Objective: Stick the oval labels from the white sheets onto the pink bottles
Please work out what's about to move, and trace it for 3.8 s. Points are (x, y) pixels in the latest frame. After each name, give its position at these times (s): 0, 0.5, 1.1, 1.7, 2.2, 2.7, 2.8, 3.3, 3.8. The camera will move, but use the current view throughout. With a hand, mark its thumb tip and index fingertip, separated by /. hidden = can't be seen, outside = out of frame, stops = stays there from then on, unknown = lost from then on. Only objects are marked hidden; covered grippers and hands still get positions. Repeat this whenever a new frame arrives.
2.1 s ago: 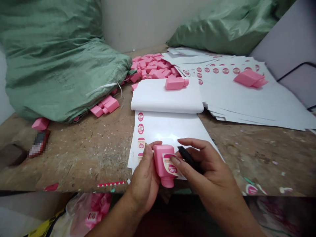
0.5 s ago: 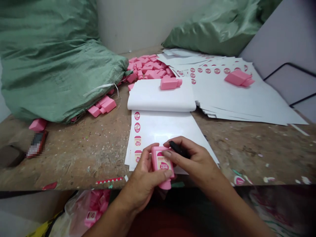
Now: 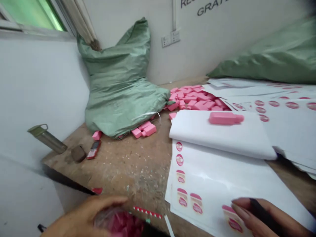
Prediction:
black pen-shaped knife: hidden hidden (221, 207) (219, 206) outside (248, 225) (248, 227) (245, 225) (244, 227)
pink bottle: (137, 133) (137, 132) (180, 175) (180, 178) (178, 177) (209, 219) stops
pink and cream oval label: (197, 203) (197, 203) (197, 203) (197, 203) (207, 233) (219, 222) (219, 223) (218, 221) (216, 220)
left hand: (120, 229)/(130, 198) (142, 133)/(142, 129) (179, 165)/(182, 163) (182, 171)/(180, 165) (183, 175)/(180, 164) (188, 183)/(208, 190) (188, 183)/(209, 191) (189, 185)/(208, 190) (215, 208)/(213, 195)

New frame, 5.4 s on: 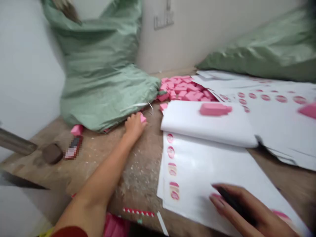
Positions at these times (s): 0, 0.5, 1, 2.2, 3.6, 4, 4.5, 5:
black pen-shaped knife: (236, 205) (199, 196) (195, 193) (234, 213) (242, 209) (229, 207) (200, 211) (199, 175)
pink bottle: (142, 119) (168, 161) (165, 164) (191, 208) (200, 221) (196, 231) outside hidden
pink and cream oval label: (174, 191) (174, 191) (174, 191) (204, 216) (197, 212) (191, 218) (157, 225) hidden
left hand: (145, 124)/(144, 116) (169, 153)/(170, 151) (166, 157)/(169, 154) (184, 182)/(185, 178) (213, 222)/(195, 191) outside/(191, 195) outside/(157, 198) (154, 184)/(156, 174)
right hand: (216, 200)/(213, 190) (193, 189)/(189, 191) (190, 183)/(187, 189) (208, 203)/(213, 203) (214, 199)/(213, 197) (204, 202)/(200, 202) (184, 210)/(179, 208) (191, 170)/(186, 170)

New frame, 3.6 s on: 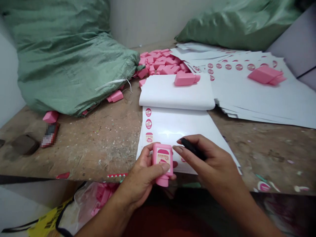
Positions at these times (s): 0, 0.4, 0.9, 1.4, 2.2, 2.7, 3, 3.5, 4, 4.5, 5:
black pen-shaped knife: (193, 149) (184, 150) (165, 159) (169, 136) (165, 135) (164, 141) (169, 141) (178, 142) (192, 143) (195, 153) (191, 152)
pink bottle: (162, 164) (159, 169) (133, 181) hidden hidden hidden hidden hidden hidden hidden hidden
pink bottle: (116, 96) (116, 96) (116, 96) (116, 96) (116, 96) (116, 96) (116, 96) (119, 95) (152, 144) (168, 160) (168, 159)
pink and cream oval label: (163, 160) (159, 166) (133, 177) hidden hidden hidden hidden hidden hidden hidden hidden
pink and cream oval label: (149, 138) (149, 138) (149, 138) (149, 138) (149, 138) (149, 138) (154, 140) (162, 143) (175, 149) (175, 158) (172, 156)
left hand: (173, 162)/(164, 147) (173, 178)/(161, 150) (141, 196)/(135, 160) (132, 149)/(134, 143) (148, 144)/(153, 139) (144, 141)/(148, 128) (136, 128)/(141, 121) (123, 93)/(120, 89) (144, 132)/(150, 130) (158, 143)/(162, 138) (157, 142)/(162, 138)
right hand: (175, 148)/(176, 148) (167, 151)/(166, 153) (153, 161)/(151, 161) (163, 133)/(160, 135) (159, 132)/(159, 134) (158, 138)/(154, 135) unknown

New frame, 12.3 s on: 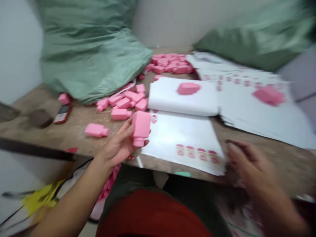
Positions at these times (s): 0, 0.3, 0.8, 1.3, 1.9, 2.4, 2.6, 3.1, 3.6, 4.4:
black pen-shaped knife: hidden (218, 156) (202, 150) (202, 150) (203, 152) (205, 152) (200, 150) (200, 151) (218, 157) (227, 157)
pink bottle: (141, 128) (174, 133) (174, 136) (174, 136) (173, 135) (173, 135) (173, 135) (172, 135) (180, 145) (184, 152)
pink and cream oval label: (180, 150) (180, 150) (180, 150) (180, 150) (180, 150) (180, 150) (180, 150) (183, 150) (190, 153) (201, 163)
left hand: (139, 125)/(142, 117) (180, 129)/(177, 124) (181, 130)/(172, 128) (181, 129)/(173, 127) (178, 128)/(172, 126) (180, 128)/(172, 126) (181, 128)/(173, 126) (180, 128)/(173, 126) (185, 137)/(184, 134) (189, 143)/(188, 141)

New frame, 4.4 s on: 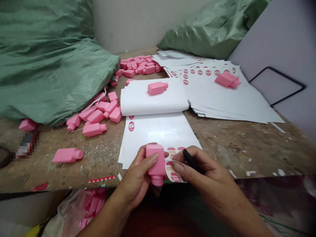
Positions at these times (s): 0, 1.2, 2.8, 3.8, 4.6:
black pen-shaped knife: (192, 161) (176, 160) (180, 151) (192, 153) (189, 152)
pink bottle: (68, 155) (68, 155) (71, 153) (155, 149) (154, 149)
pink and cream oval label: (174, 170) (162, 166) hidden hidden hidden
left hand: (157, 152)/(159, 148) (157, 153)/(158, 146) (75, 158)/(80, 145) (161, 141)/(157, 135) (159, 141)/(157, 136)
right hand: (173, 162)/(179, 166) (166, 156)/(165, 154) (170, 150)/(170, 151) (183, 148)/(182, 151) (180, 148)/(179, 151)

